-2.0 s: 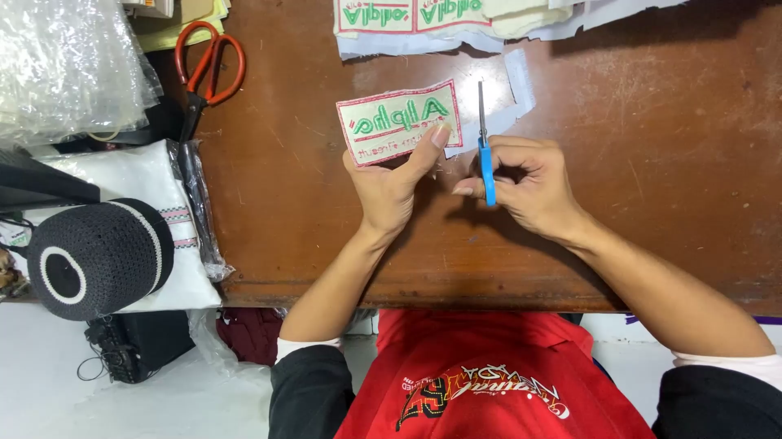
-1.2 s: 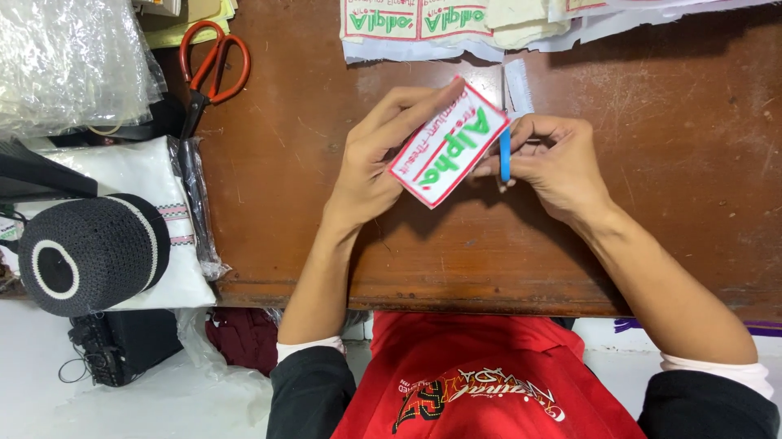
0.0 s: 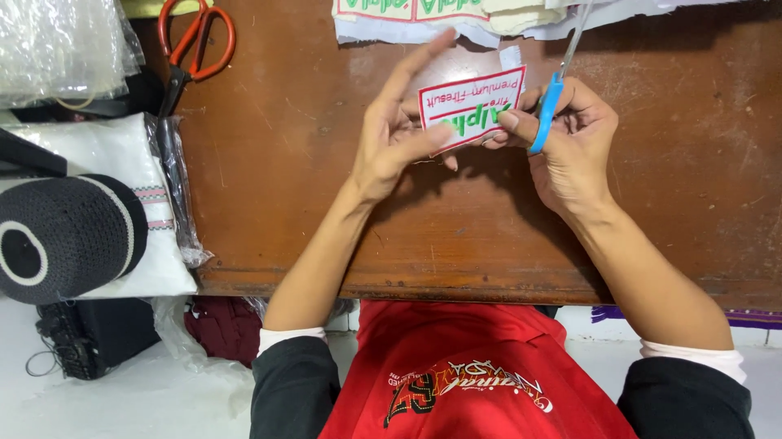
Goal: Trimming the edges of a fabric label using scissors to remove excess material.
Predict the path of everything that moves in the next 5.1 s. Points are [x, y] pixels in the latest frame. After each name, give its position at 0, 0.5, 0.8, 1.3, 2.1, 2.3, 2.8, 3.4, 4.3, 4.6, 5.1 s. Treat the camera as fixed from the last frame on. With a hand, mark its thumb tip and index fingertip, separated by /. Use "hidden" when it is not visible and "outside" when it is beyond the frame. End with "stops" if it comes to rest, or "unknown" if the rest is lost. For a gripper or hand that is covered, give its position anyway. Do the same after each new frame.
red-bordered embroidered Alpha label: [472, 110] [425, 103] [397, 92] [393, 98] stops
small blue-handled scissors: [557, 83] [512, 106] [480, 132] [468, 146] stops
left hand: [455, 133]/[442, 39] [471, 107]/[456, 107] [447, 100]/[426, 87] [443, 112]/[412, 84] stops
right hand: [503, 115]/[529, 117] [470, 140]/[496, 138] [452, 181]/[477, 177] [443, 191]/[464, 179] [444, 188]/[469, 182] stops

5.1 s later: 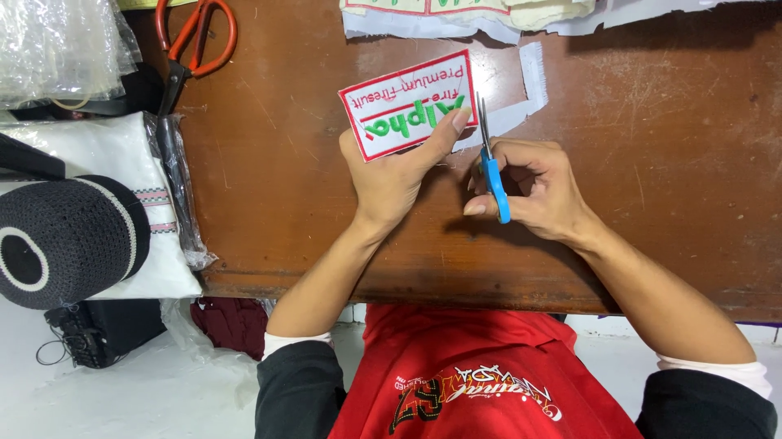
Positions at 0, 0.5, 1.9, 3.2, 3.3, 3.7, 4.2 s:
red-bordered embroidered Alpha label: [409, 105] [419, 109] [415, 111] [423, 121] [422, 120] [418, 118] [415, 116]
left hand: [464, 123]/[433, 90] [471, 132]/[445, 96] [463, 129]/[431, 95] [468, 136]/[443, 108] [468, 134]/[440, 103] [466, 133]/[435, 102] [465, 129]/[433, 97]

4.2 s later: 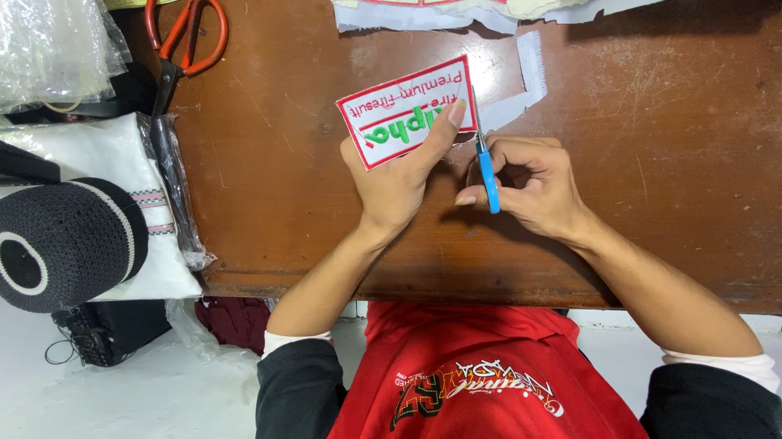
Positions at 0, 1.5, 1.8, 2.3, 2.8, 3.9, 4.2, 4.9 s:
left hand: [461, 124]/[428, 92] [460, 121]/[434, 103] [461, 122]/[435, 103] [459, 124]/[433, 101] [466, 136]/[438, 109] stops
right hand: [459, 192]/[491, 193] [450, 191]/[488, 190] [446, 201]/[477, 194] [450, 197]/[484, 195] [452, 201]/[480, 194] [453, 196]/[485, 189] [455, 193]/[487, 189] [456, 190]/[489, 188]

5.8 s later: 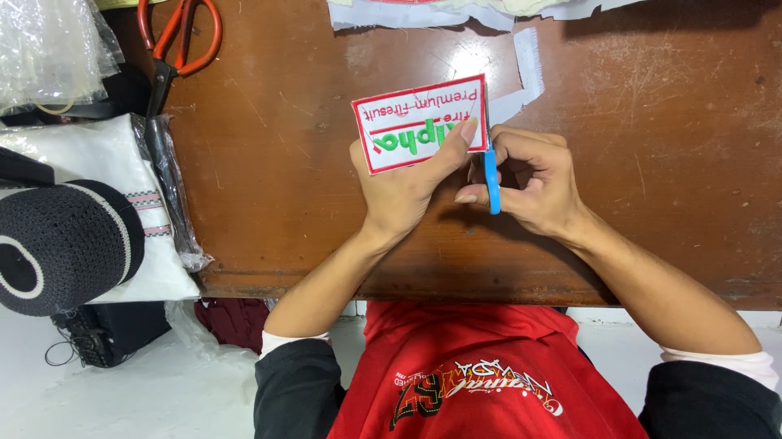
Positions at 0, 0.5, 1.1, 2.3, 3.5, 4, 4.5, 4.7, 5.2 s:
red-bordered embroidered Alpha label: [422, 123] [421, 123] [425, 126] [425, 126] [422, 122] [463, 120] [424, 100] [418, 98] [400, 100]
small blue-handled scissors: [490, 150] [488, 147] [492, 149] [494, 150] [506, 128] [574, 75] [535, 92] stops
left hand: [467, 139]/[442, 108] [468, 140]/[444, 111] [470, 144]/[445, 113] [471, 144]/[446, 111] [469, 137]/[446, 110] [498, 143]/[486, 145] [461, 112]/[453, 118] [457, 111]/[447, 121] [433, 92]/[429, 103]
right hand: [458, 190]/[489, 185] [458, 184]/[492, 183] [460, 189]/[486, 184] [461, 190]/[490, 185] [465, 167]/[493, 172] [516, 118]/[576, 126] [549, 123]/[551, 116] [556, 128]/[584, 130] [505, 144]/[545, 136]

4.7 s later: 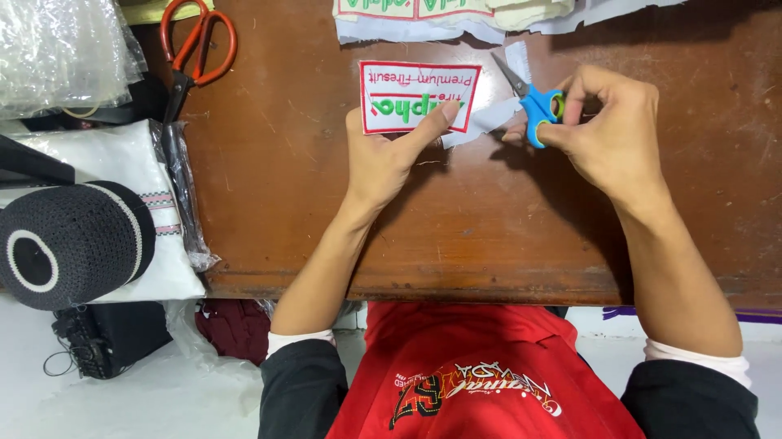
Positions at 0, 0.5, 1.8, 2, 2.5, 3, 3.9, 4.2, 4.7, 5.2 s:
red-bordered embroidered Alpha label: [418, 98] [401, 97] [426, 132] [435, 134] [438, 149] stops
small blue-handled scissors: [529, 98] [527, 98] [500, 124] [516, 136] [495, 157] stops
left hand: [453, 109]/[444, 118] [431, 89]/[428, 100] [440, 102]/[443, 94] [458, 107]/[459, 108] [455, 124]/[461, 122] [454, 126]/[458, 119] stops
right hand: [546, 130]/[571, 130] [498, 142]/[534, 135] [488, 164]/[521, 144] [504, 183]/[530, 159] [484, 191]/[527, 171] [481, 191]/[521, 173] [483, 194]/[521, 175] [482, 191]/[516, 177] [480, 193]/[520, 180] [481, 193]/[518, 183]

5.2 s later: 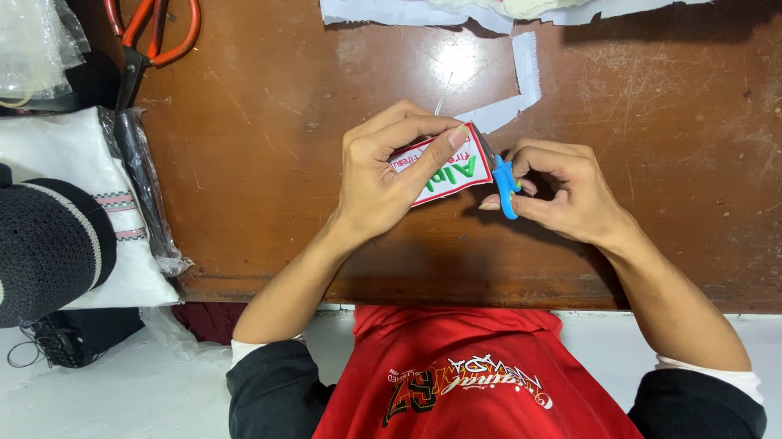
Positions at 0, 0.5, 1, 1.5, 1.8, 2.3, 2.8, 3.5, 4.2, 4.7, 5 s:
red-bordered embroidered Alpha label: [441, 165] [440, 164] [440, 164] [438, 148] [440, 158] [429, 117] [418, 101] stops
small blue-handled scissors: [499, 167] [504, 160] [500, 169] [517, 143] [513, 148] [511, 156] [508, 157] [492, 179] stops
left hand: [459, 136]/[463, 135] [457, 133]/[461, 132] [460, 135]/[461, 135] [457, 140]/[450, 101] [453, 135]/[454, 127] [439, 115]/[427, 67] [443, 115]/[452, 109] [454, 135]/[447, 129] stops
right hand: [483, 205]/[524, 196] [486, 200]/[525, 195] [483, 210]/[526, 195] [495, 183]/[507, 173] [494, 183]/[517, 169] [493, 201]/[508, 189] [493, 200]/[512, 188] [477, 225]/[513, 215] stops

